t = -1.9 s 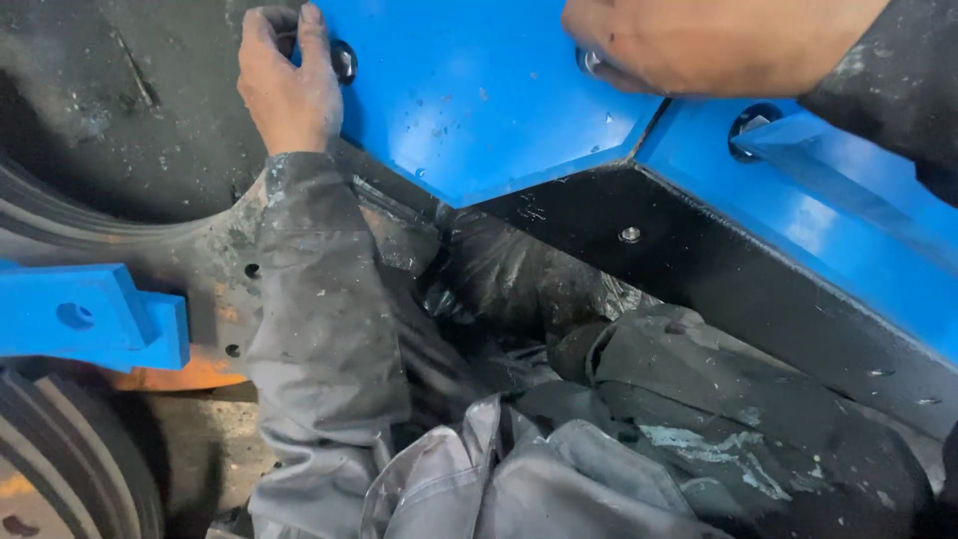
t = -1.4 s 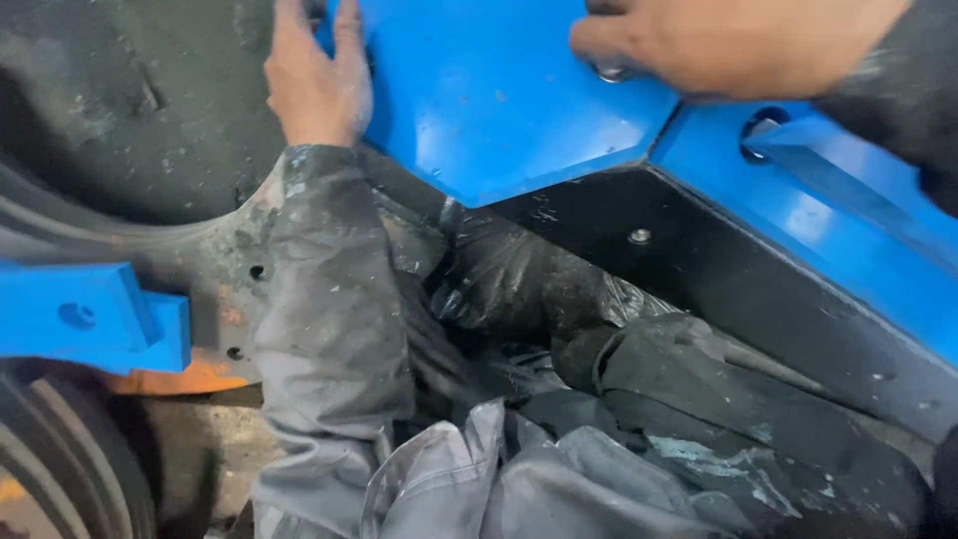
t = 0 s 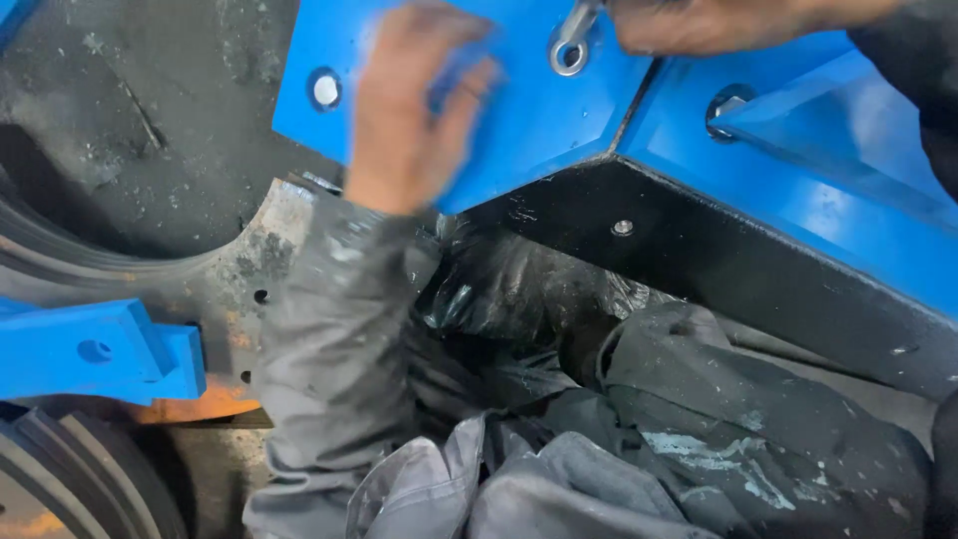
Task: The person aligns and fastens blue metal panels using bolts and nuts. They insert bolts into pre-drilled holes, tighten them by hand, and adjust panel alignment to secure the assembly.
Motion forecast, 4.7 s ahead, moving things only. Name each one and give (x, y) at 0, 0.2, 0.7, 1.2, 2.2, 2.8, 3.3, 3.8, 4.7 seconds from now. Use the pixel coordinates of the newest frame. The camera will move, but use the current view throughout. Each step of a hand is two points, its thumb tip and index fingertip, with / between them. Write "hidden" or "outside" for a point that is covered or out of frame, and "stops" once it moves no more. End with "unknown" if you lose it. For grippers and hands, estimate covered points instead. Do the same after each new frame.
silver hex bolt: (589, 34) (603, 26) (646, 3) outside (649, 44) hidden hidden hidden hidden
silver washer: (569, 55) (584, 50) (621, 33) (613, 14) (648, 57) hidden hidden hidden hidden
angled blue panel: (501, 90) (501, 90) (501, 90) (501, 90) (501, 90) (501, 90) (501, 90) (446, 63) (506, 5)
left hand: (489, 69)/(480, 40) (582, 78)/(569, 49) (607, 49)/(606, 43) (593, 24)/(604, 19) (612, 49)/(584, 64) (266, 17)/(258, 16) (340, 92)/(323, 71) (319, 55)/(298, 42) (342, 54)/(317, 33)

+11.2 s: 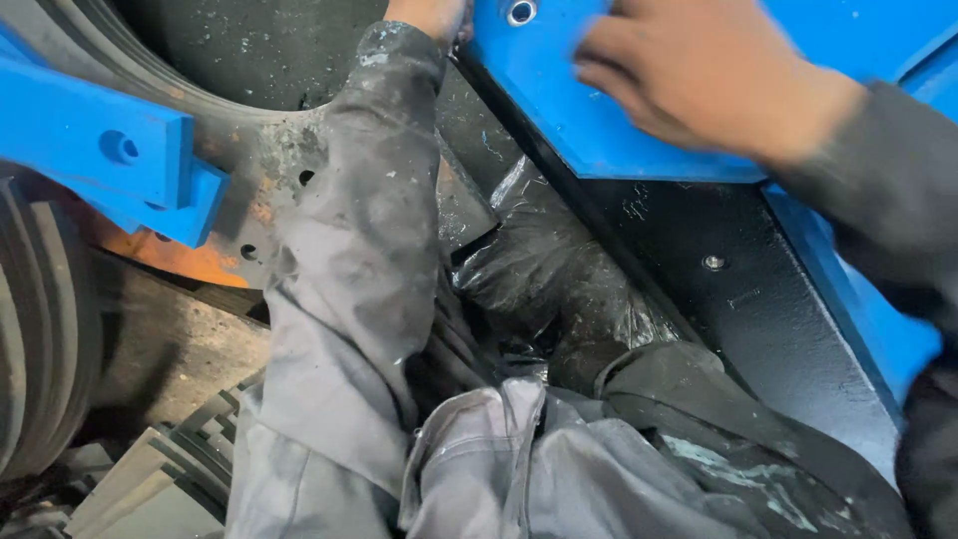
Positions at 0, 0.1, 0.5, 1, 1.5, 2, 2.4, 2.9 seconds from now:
silver washer: (521, 12) (508, 9) outside outside outside outside outside hidden
right hand: (587, 82)/(590, 53) (528, 37)/(528, 16) (503, 30)/(533, 7) outside outside outside outside outside

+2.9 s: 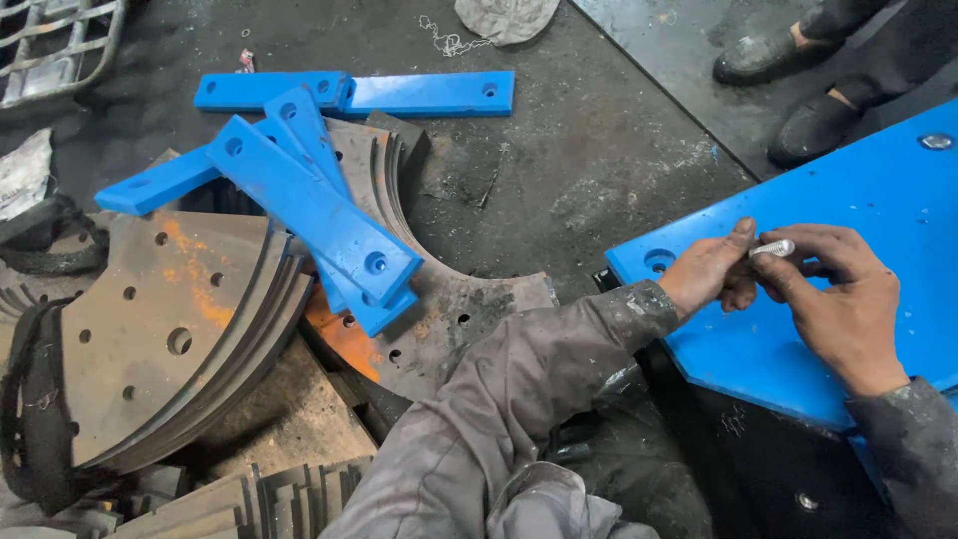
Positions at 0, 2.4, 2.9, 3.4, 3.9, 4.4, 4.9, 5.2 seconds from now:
silver hex bolt: (772, 250) hidden hidden hidden outside outside outside hidden
angled blue panel: (883, 210) (883, 210) (883, 210) (883, 210) outside outside outside outside
left hand: (743, 221)/(771, 275) (670, 235)/(659, 210) (686, 219)/(671, 192) (671, 221)/(651, 201) (762, 201)/(761, 179) unknown

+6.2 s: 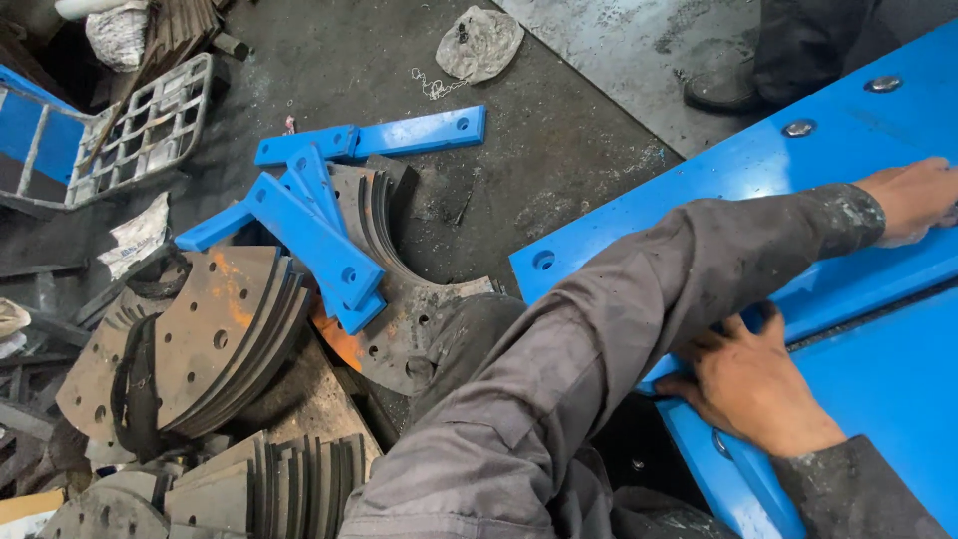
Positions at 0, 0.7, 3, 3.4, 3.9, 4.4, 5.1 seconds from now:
angled blue panel: (763, 187) (777, 192) (807, 266) (831, 269) (843, 258) (824, 259) (816, 266)
left hand: (935, 215)/(957, 203) outside/(941, 203) (916, 195)/(917, 196) outside/(927, 182) outside/(931, 176) outside/(942, 172) outside/(941, 175)
right hand: (667, 387)/(672, 343) (669, 391)/(701, 379) (665, 366)/(688, 326) (673, 350)/(688, 335) (668, 370)/(684, 341) (661, 365)/(682, 332) (677, 369)/(694, 343)

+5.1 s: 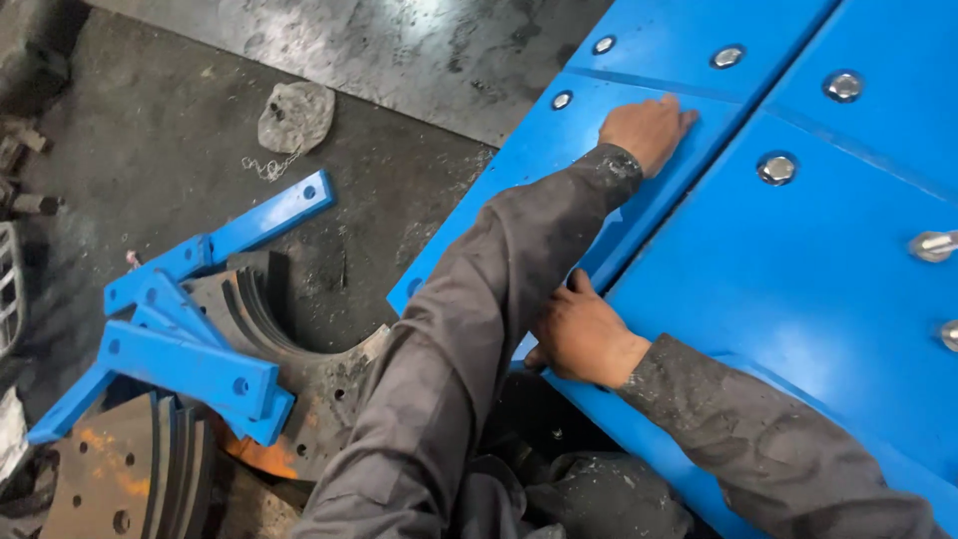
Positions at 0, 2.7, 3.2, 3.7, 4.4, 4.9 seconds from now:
angled blue panel: (599, 232) (584, 231) (571, 231) (581, 226) (581, 188) (557, 216)
silver hex bolt: hidden hidden hidden hidden (817, 267) (884, 309)
left hand: (691, 119)/(663, 121) (623, 147)/(617, 154) (632, 142)/(633, 141) unknown
right hand: (542, 365)/(547, 335) (532, 369)/(532, 323) (536, 358)/(527, 321) (528, 359)/(529, 318) (524, 341)/(510, 311) (521, 363)/(517, 315)

